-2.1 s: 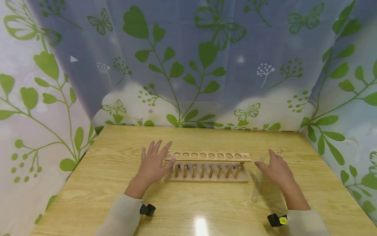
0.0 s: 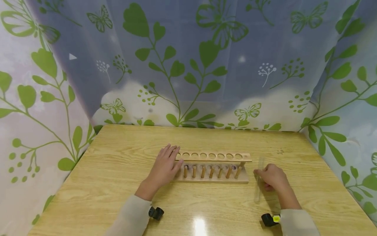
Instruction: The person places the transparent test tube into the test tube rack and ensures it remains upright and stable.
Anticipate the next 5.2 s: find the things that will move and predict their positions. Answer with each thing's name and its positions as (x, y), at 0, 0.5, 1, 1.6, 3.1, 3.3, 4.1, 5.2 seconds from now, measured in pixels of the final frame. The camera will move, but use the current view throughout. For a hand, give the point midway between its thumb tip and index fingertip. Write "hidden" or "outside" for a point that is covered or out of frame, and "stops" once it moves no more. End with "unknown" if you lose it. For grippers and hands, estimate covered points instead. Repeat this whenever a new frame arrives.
transparent test tube: (259, 180) (261, 174) (270, 156) (286, 141) (271, 143) (269, 143) (261, 143) (251, 148)
right hand: (256, 172) (257, 164) (267, 146) (277, 140) (264, 142) (262, 143) (254, 141) (248, 143)

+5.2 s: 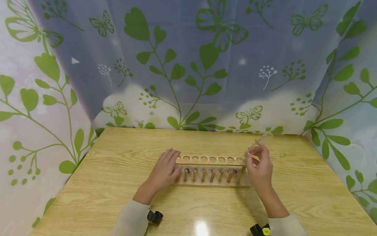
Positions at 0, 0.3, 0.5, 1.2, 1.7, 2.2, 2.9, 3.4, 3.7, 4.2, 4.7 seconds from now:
transparent test tube: (252, 151) (248, 152) (247, 152) (246, 153) (245, 153) (244, 153) stops
right hand: (249, 145) (247, 147) (246, 147) (244, 147) (243, 147) (242, 148) (240, 149) stops

